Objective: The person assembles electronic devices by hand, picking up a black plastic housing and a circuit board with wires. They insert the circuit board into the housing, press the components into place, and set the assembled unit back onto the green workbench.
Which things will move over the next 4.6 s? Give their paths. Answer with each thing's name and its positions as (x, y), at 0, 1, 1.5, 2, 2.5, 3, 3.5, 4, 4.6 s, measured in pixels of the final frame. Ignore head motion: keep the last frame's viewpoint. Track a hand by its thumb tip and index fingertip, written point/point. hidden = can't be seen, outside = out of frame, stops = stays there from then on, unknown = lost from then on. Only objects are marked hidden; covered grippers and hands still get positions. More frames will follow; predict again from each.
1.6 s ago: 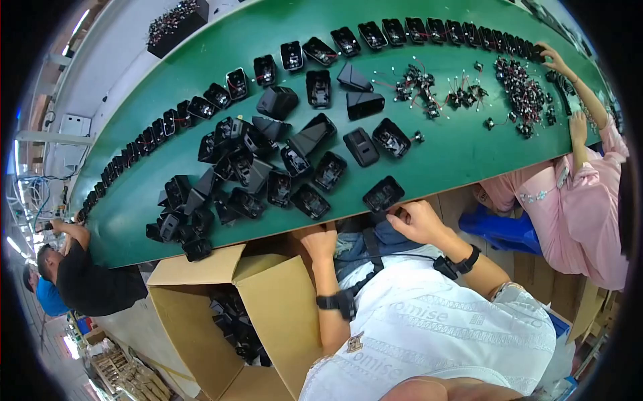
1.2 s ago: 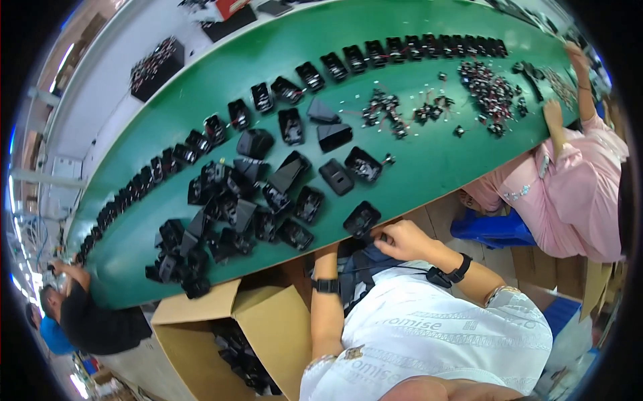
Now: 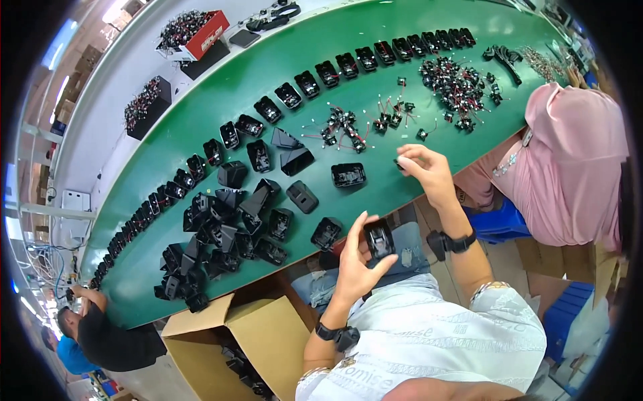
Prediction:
black plastic housing: (379, 240) (369, 226) (367, 231) (358, 246) (358, 244) (359, 244) (356, 250) (356, 244) (357, 242)
small circuit board with wires: (401, 163) (375, 236) (371, 223) (364, 230) (357, 223) (370, 232) (364, 255) (361, 249) (353, 244)
left hand: (394, 259)/(365, 213) (380, 244)/(351, 197) (372, 250)/(349, 213) (379, 248)/(346, 243) (375, 249)/(346, 242) (386, 256)/(341, 236) (356, 270)/(346, 223) (344, 260)/(349, 220) (338, 247)/(347, 209)
right hand: (399, 164)/(398, 161) (379, 238)/(378, 231) (375, 225)/(380, 221) (369, 229)/(374, 229) (361, 230)/(370, 227) (371, 232)/(376, 231) (375, 253)/(365, 247) (374, 254)/(370, 245) (371, 262)/(361, 240)

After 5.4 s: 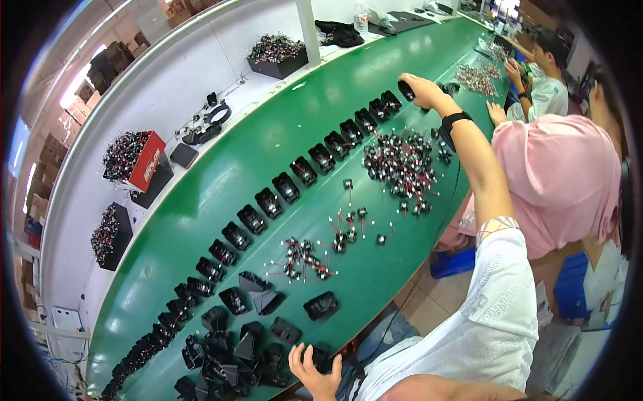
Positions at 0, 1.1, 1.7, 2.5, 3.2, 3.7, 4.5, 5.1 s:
black plastic housing: (406, 90) (386, 111) stops
black plastic housing: (323, 359) (340, 344) (340, 346) (335, 329) (311, 367) (308, 382) (329, 376) (329, 373)
small circuit board with wires: hidden hidden (328, 266) (340, 282) (368, 325) (354, 352) (332, 381) (328, 377)
left hand: (334, 357)/(310, 348) (355, 346)/(324, 324) (354, 363)/(326, 326) (360, 334)/(317, 317) (340, 372)/(294, 353) (336, 379)/(288, 371) (363, 385)/(312, 359) (364, 380)/(307, 359)
right hand: (414, 97)/(398, 79) (357, 273)/(351, 263) (333, 269)/(329, 264) (342, 275)/(346, 274) (370, 318)/(370, 316) (360, 352)/(358, 351) (338, 382)/(338, 380) (339, 371)/(324, 376)

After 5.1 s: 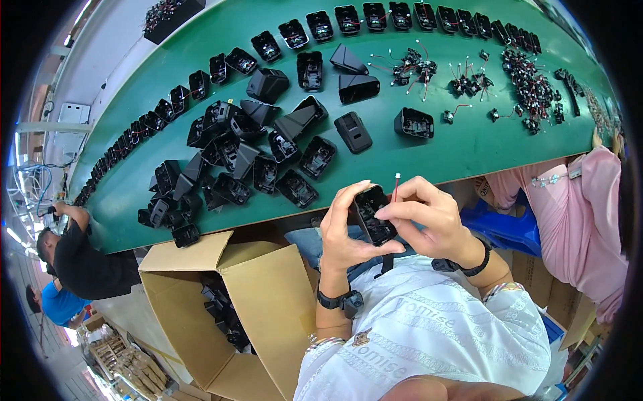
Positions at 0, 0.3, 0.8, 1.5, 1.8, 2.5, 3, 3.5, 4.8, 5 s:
black plastic housing: (375, 215) (372, 220) (373, 213) (369, 211) (378, 216) (347, 208) (392, 179) (435, 175) (434, 157) (434, 157)
black plastic housing: (414, 123) (414, 123) (414, 123) (414, 123) (414, 123) (414, 123) (414, 123) (414, 123) (407, 114) (407, 111)
small circuit board with wires: (381, 216) (387, 218) (394, 219) (379, 224) (377, 228) (348, 213) (398, 192) (436, 177) (436, 161) (436, 161)
small circuit board with wires: hidden hidden hidden hidden hidden hidden hidden hidden (403, 187) (417, 176)
left hand: (405, 249)/(362, 180) (402, 259)/(363, 181) (406, 245)/(362, 181) (396, 227)/(362, 181) (401, 241)/(373, 182) (372, 224)/(323, 169) (400, 203)/(354, 139) (425, 195)/(420, 150) (392, 114)/(408, 108) (393, 126)/(403, 107)
right hand: (393, 216)/(381, 208) (400, 220)/(393, 211) (404, 225)/(406, 213) (389, 229)/(395, 219) (386, 225)/(393, 218) (386, 217)/(381, 210) (353, 209)/(351, 202) (407, 220)/(403, 220) (407, 198)/(404, 191) (421, 191)/(420, 184)

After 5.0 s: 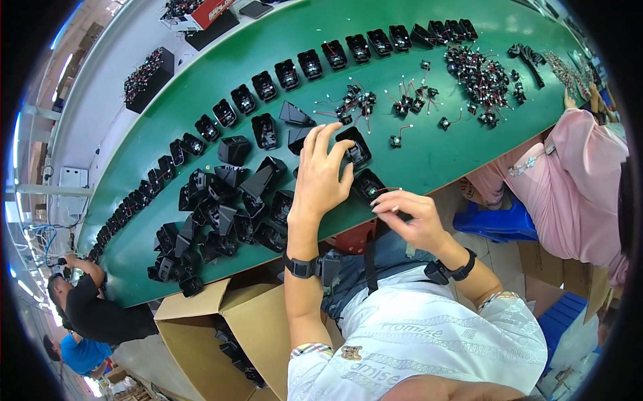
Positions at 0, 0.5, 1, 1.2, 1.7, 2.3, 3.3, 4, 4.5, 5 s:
black plastic housing: (369, 187) (369, 187) (369, 187) (369, 187) (369, 187) (375, 189) (376, 178) (369, 171) (443, 58) (476, 32)
black plastic housing: (354, 147) (348, 135) (374, 196) (369, 196) (355, 204) (352, 202) (362, 200) (359, 197) (437, 74) (468, 32)
small circuit board with wires: (375, 206) (393, 186) (381, 207) (373, 207) (353, 211) (351, 205) (363, 204) (360, 199) hidden hidden
left hand: (346, 164)/(350, 145) (352, 157)/(350, 135) (378, 214)/(363, 171) (374, 219)/(359, 171) (360, 220)/(341, 179) (357, 218)/(334, 177) (372, 217)/(339, 187) (377, 215)/(337, 184) (364, 219)/(335, 191) (343, 215)/(332, 204)
right hand: (382, 217)/(379, 212) (398, 193)/(397, 188) (388, 209)/(391, 206) (382, 212)/(385, 207) (391, 223)/(376, 190) (388, 211)/(380, 188) (371, 198)/(381, 193) (368, 190)/(374, 188) (450, 72)/(457, 72) (474, 29)/(480, 29)

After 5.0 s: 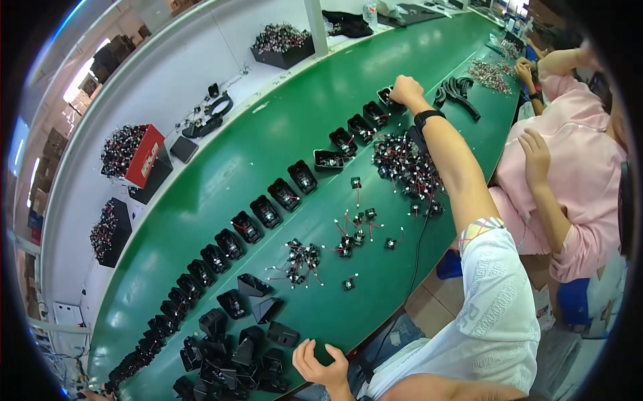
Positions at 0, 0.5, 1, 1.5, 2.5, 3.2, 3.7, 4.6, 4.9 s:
black plastic housing: (396, 93) (394, 96) (383, 117) stops
black plastic housing: (388, 98) (385, 105) (366, 137) stops
black plastic housing: (282, 335) (282, 335) (282, 335) (289, 330) (314, 340) (308, 352) (303, 355) (315, 350) (317, 349)
small circuit board with wires: (349, 284) (349, 284) (349, 284) (346, 293) (318, 347) (317, 356) (316, 352) (316, 362) (316, 358)
left hand: (326, 347)/(312, 343) (325, 346)/(313, 343) (300, 356)/(285, 349) (310, 332)/(296, 325) (312, 345)/(297, 317) (329, 356)/(296, 339) (327, 359)/(293, 343) (311, 350)/(301, 317) (310, 346)/(303, 318)
right hand: (393, 93)/(399, 88) (393, 97)/(399, 89) (366, 273)/(364, 259) (351, 286)/(352, 279) (325, 340)/(329, 337) (326, 344)/(338, 345) (327, 344)/(339, 345) (333, 350)/(325, 348) (334, 344)/(329, 342)

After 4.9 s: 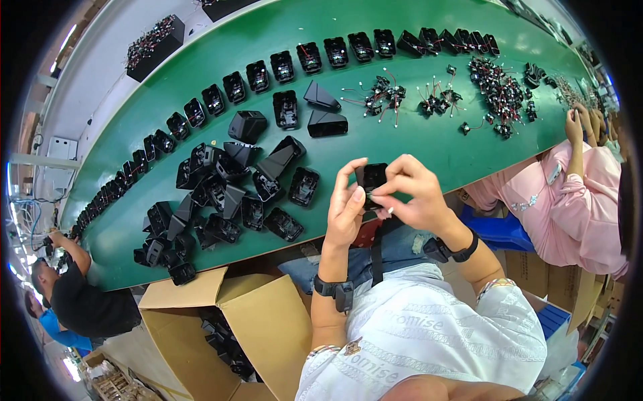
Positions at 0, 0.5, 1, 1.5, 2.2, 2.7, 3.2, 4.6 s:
black plastic housing: (373, 185) (374, 186) (394, 155) stops
black plastic housing: (303, 186) (303, 186) (303, 186) (323, 185) (349, 189) (356, 198) (366, 207) (424, 144)
small circuit board with wires: (369, 195) (372, 191) (396, 161) stops
small circuit board with wires: (465, 127) (465, 127) (465, 127) (460, 129) (389, 191) (364, 208) (368, 210) (423, 148)
left hand: (359, 184)/(359, 157) (356, 183)/(360, 157) (321, 194)/(305, 176) (337, 184)/(319, 170) (361, 200)/(342, 161) (365, 212)/(347, 176) (381, 221)/(356, 181) (306, 220)/(286, 209)
right hand: (381, 197)/(380, 190) (382, 207)/(377, 188) (398, 180)/(398, 161) (469, 132)/(478, 126) (398, 191)/(404, 190) (369, 212)/(379, 211) (389, 216)/(381, 201) (459, 109)/(456, 98)

